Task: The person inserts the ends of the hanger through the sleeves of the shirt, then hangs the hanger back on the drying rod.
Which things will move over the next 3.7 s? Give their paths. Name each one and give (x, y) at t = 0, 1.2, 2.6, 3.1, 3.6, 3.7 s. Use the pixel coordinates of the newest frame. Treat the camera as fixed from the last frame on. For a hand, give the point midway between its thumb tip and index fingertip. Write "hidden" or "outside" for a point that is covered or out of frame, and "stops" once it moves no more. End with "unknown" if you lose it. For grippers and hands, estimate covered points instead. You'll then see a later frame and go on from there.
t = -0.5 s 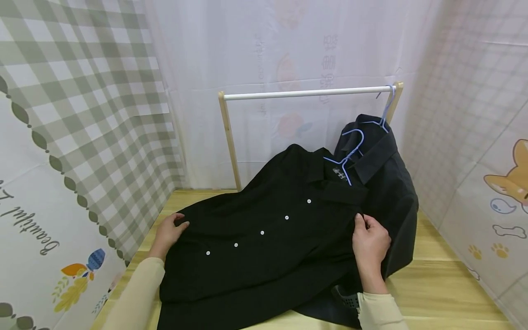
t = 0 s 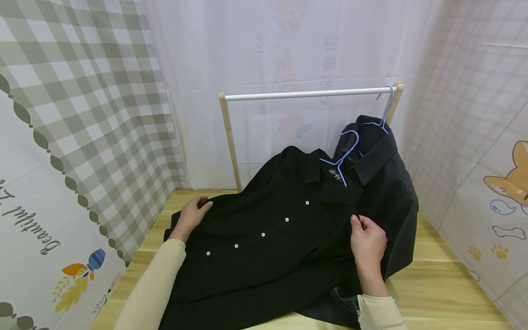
black shirt with white buttons: (268, 235) (269, 235) (275, 225) (266, 220) (259, 216) (257, 218)
blue clothes hanger: (338, 164) (328, 164) (300, 129) (269, 129) (254, 117) (251, 120)
left hand: (213, 200) (240, 161) stops
right hand: (362, 217) (357, 216) (335, 182) (304, 179) (286, 163) (283, 164)

